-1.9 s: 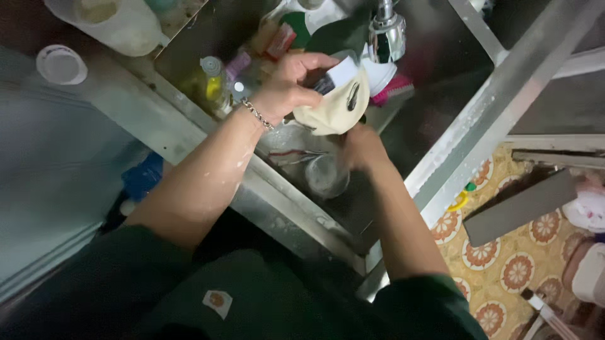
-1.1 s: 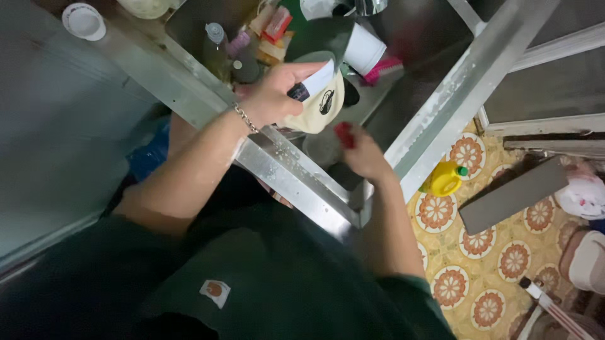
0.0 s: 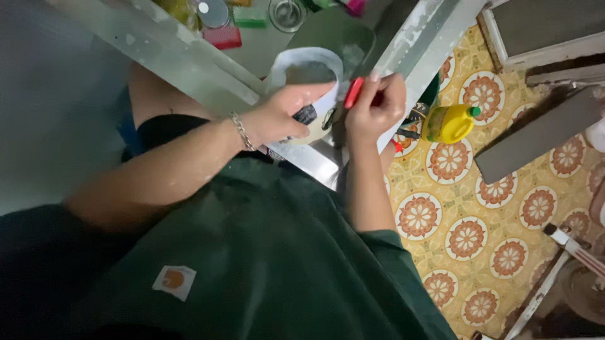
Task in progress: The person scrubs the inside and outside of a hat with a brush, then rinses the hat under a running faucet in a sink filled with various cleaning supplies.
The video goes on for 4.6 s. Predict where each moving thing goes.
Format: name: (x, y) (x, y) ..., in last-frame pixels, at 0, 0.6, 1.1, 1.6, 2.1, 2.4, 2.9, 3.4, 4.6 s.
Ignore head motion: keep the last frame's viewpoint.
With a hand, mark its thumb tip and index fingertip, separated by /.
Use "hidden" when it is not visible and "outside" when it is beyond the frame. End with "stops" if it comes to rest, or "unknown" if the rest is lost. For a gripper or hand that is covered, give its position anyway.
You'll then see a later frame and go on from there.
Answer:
cream baseball cap with green brim: (320, 71) (317, 72) (315, 72) (317, 68) (323, 63) (321, 64) (318, 75) (288, 73) (295, 83)
red scrub brush with white bristles: (355, 93) (345, 95) (353, 99) (330, 109) (309, 124) (314, 125) (419, 81) (356, 137) (312, 114)
left hand: (308, 133)/(333, 87) (315, 138)/(337, 88) (309, 138)/(333, 93) (315, 141)/(330, 94) (304, 148)/(328, 101) (309, 147)/(334, 99) (267, 120)/(320, 132) (301, 139)/(269, 127) (288, 153)/(282, 101)
right hand: (376, 78)/(370, 97) (375, 79)/(361, 98) (376, 84)/(372, 102) (356, 91)/(348, 111) (326, 95)/(326, 121) (335, 100)/(333, 125) (384, 96)/(398, 100) (330, 134)/(330, 121) (327, 94)/(329, 104)

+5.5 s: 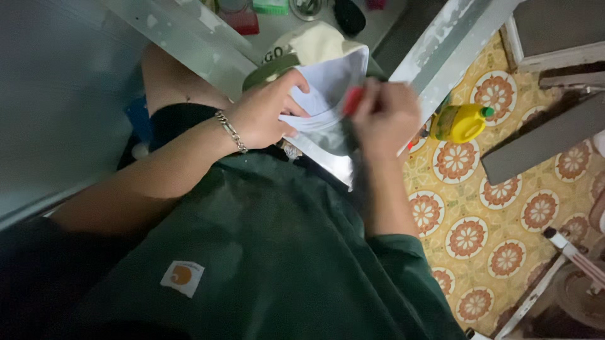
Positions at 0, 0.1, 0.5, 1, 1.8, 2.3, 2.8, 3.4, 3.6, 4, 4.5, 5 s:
cream baseball cap with green brim: (320, 83) (309, 73) (286, 33) (262, 11) (271, 14) (305, 42) (306, 51) (297, 52) (297, 59) (272, 69) (250, 70) (250, 74)
red scrub brush with white bristles: (354, 101) (415, 92) (350, 80) (361, 66) (326, 83) (303, 94) (297, 109) (295, 108) (303, 93) (281, 100) (277, 85) (304, 65)
left hand: (294, 137)/(305, 94) (278, 125)/(302, 91) (241, 65)/(265, 47) (258, 69)/(240, 60) (233, 50)/(229, 17) (269, 91)/(290, 49) (273, 106)/(291, 65) (266, 104)/(284, 64) (270, 108)/(286, 69) (244, 118)/(249, 71) (223, 118)/(228, 65) (224, 116)/(231, 64)
right hand: (375, 81)/(372, 97) (441, 80)/(424, 82) (329, 90)/(340, 76) (357, 26)/(357, 42) (315, 54)/(316, 50) (290, 99)/(295, 90) (278, 110)/(285, 104) (277, 111)/(279, 106) (293, 103)/(297, 96) (279, 116)/(271, 103) (271, 96)/(266, 97) (310, 75)/(300, 82)

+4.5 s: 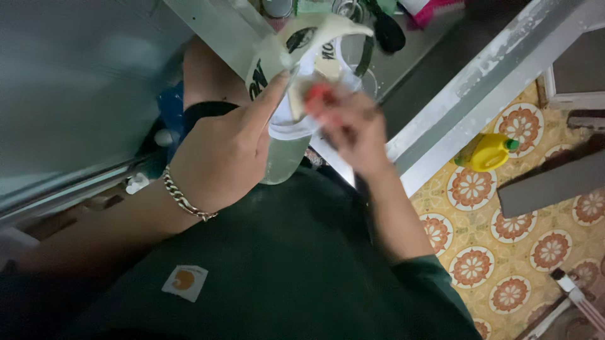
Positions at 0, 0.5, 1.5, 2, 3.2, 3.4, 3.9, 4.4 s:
cream baseball cap with green brim: (301, 85) (300, 89) (299, 82) (291, 78) (322, 84) (319, 82) (316, 88) (311, 88)
red scrub brush with white bristles: (321, 100) (348, 83) hidden hidden (360, 98) (343, 101) (334, 113) (363, 94)
left hand: (266, 126)/(283, 79) (267, 125)/(285, 78) (267, 121)/(265, 56) (252, 106)/(250, 54) (279, 121)/(301, 79) (281, 128)/(301, 79) (282, 135)/(300, 83) (274, 128)/(294, 83)
right hand: (313, 110)/(309, 111) (352, 93)/(342, 99) (367, 76)/(364, 69) (378, 61)/(376, 53) (353, 107)/(353, 95) (341, 114)/(336, 98) (332, 128)/(325, 113) (359, 106)/(361, 103)

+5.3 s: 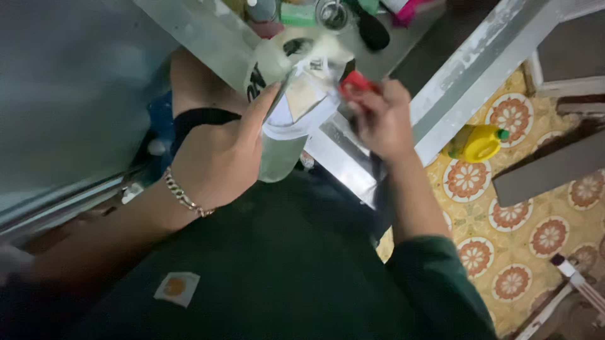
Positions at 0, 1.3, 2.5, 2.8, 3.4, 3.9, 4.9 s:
cream baseball cap with green brim: (295, 94) (325, 78) (351, 87) (365, 96) (361, 99) (362, 83) (351, 115)
red scrub brush with white bristles: (357, 88) (427, 123) (492, 138) (504, 138) (507, 119) (516, 92) (454, 47)
left hand: (255, 132)/(275, 90) (256, 138)/(231, 94) (283, 56)/(262, 75) (274, 75)/(294, 77) (260, 80)/(300, 89) (281, 58)/(284, 90) (353, 137)/(316, 127)
right hand: (351, 101)/(351, 93) (377, 125)/(395, 121) (410, 111)/(492, 105) (445, 107)/(499, 121) (444, 94)/(492, 106) (432, 90)/(484, 84) (394, 69)/(408, 65)

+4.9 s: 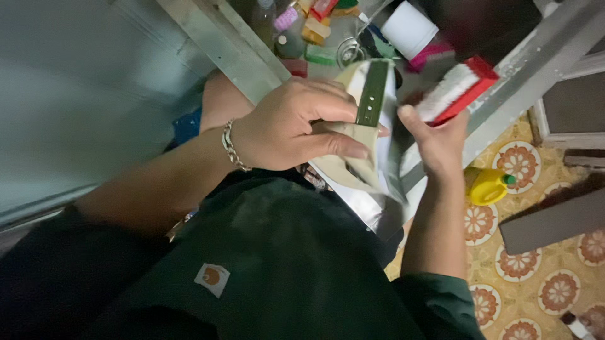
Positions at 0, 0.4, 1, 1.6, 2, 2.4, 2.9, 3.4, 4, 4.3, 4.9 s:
cream baseball cap with green brim: (364, 137) (334, 98) (354, 134) (356, 135) (348, 126) (343, 132) (340, 133) (337, 130) (339, 133) (344, 137) (351, 147)
red scrub brush with white bristles: (458, 92) (445, 123) (381, 138) (415, 127) (356, 164) (406, 139) (393, 160) (368, 168) (395, 149) (401, 145) (438, 124)
left hand: (365, 156)/(333, 144) (374, 124)/(332, 127) (361, 138)/(360, 150) (370, 141)/(359, 160) (374, 145)/(362, 158) (358, 150)/(373, 153) (360, 161)/(377, 149) (352, 156)/(372, 150) (352, 155)/(346, 164) (354, 155)/(334, 163) (352, 140)/(336, 151)
right hand: (403, 106)/(417, 104) (477, 170)/(460, 105) (417, 107)/(402, 141) (461, 104)/(427, 119) (405, 124)/(385, 147) (452, 121)/(422, 133) (433, 134)/(403, 143) (412, 140)/(383, 151) (438, 133)/(403, 135) (445, 132)/(411, 134) (473, 114)/(449, 130)

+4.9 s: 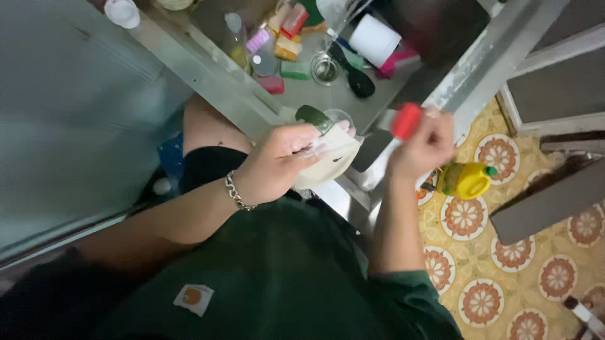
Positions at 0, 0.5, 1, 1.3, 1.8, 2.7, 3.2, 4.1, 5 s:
cream baseball cap with green brim: (323, 151) (304, 132) (293, 124) (288, 122) (283, 124) (338, 75) (336, 61) (336, 43) (352, 46)
red scrub brush with white bristles: (403, 122) (404, 119) (379, 131) (336, 147) (305, 163) hidden hidden hidden hidden
left hand: (324, 144)/(309, 157) (325, 117)/(324, 108) (292, 113)/(299, 89) (274, 140)/(254, 159) (268, 146)/(263, 172) outside outside (317, 28)/(311, 48) (334, 0)/(333, 18)
right hand: (432, 109)/(413, 126) (429, 107)/(402, 106) (411, 120)/(390, 124) (361, 125)/(345, 140) (317, 135)/(323, 155) (356, 61)/(358, 51) (360, 41)/(355, 35) (368, 22)/(352, 26) (392, 29)/(388, 21)

